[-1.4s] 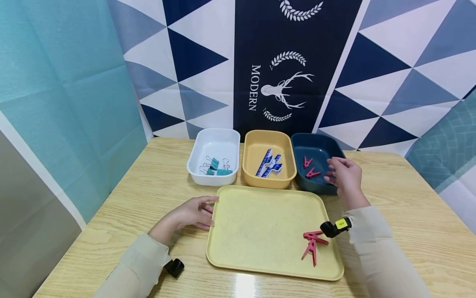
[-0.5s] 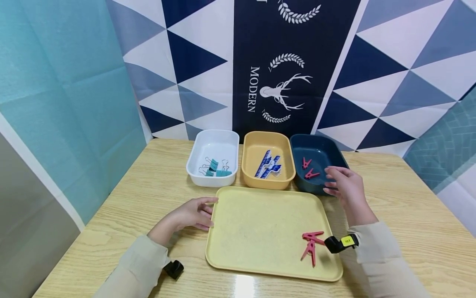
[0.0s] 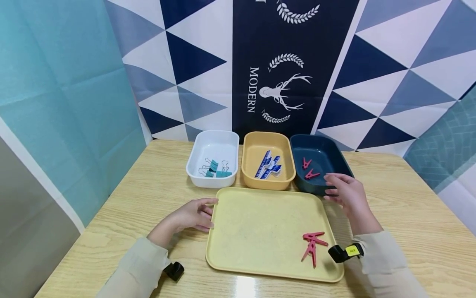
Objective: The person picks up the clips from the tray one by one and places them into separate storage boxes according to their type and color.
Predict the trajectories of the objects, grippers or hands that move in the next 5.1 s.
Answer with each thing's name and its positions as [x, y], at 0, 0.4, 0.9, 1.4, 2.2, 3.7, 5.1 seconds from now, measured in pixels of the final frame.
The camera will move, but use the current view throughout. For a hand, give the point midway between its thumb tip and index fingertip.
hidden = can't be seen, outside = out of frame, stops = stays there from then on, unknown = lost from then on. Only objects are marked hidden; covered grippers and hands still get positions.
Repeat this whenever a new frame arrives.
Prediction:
right hand: [333, 174] [331, 178] [332, 184] [332, 193] [327, 209] [316, 240] [316, 225]

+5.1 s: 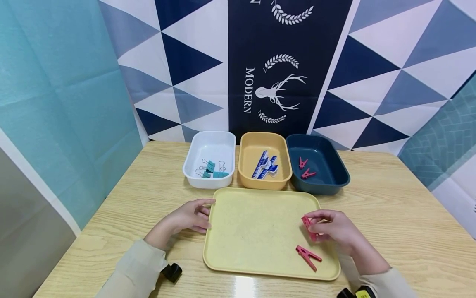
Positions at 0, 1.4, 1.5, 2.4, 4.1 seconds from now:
red clothespin: [310, 228] [326, 200] [327, 199] [329, 184] [329, 168]
right hand: [313, 224] [334, 195] [336, 193] [338, 177] [337, 162]

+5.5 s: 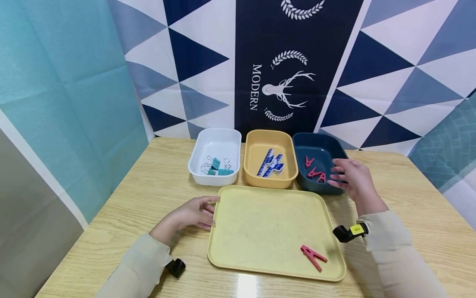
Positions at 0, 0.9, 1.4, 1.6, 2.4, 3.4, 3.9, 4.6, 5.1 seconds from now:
red clothespin: [312, 256] [312, 256] [312, 256] [312, 256] [312, 256] [312, 256] [312, 257] [311, 244] [315, 230]
right hand: [342, 159] [329, 173] [327, 184] [327, 188] [324, 206] [317, 238] [314, 253] [316, 242] [321, 226]

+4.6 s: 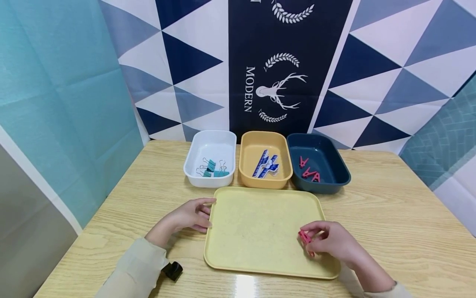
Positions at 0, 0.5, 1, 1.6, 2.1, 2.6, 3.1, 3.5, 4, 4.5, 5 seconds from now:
red clothespin: [306, 243] [310, 229] [315, 219] [321, 207] [326, 198] [328, 188] [330, 181] [332, 175] [334, 171] [331, 167] [329, 164]
right hand: [311, 240] [315, 224] [321, 214] [327, 203] [330, 193] [332, 183] [335, 174] [338, 169] [338, 165] [335, 161] [334, 159]

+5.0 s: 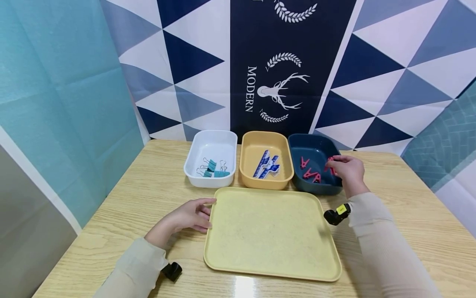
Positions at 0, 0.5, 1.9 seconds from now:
red clothespin: [331, 166] [320, 174] [320, 174]

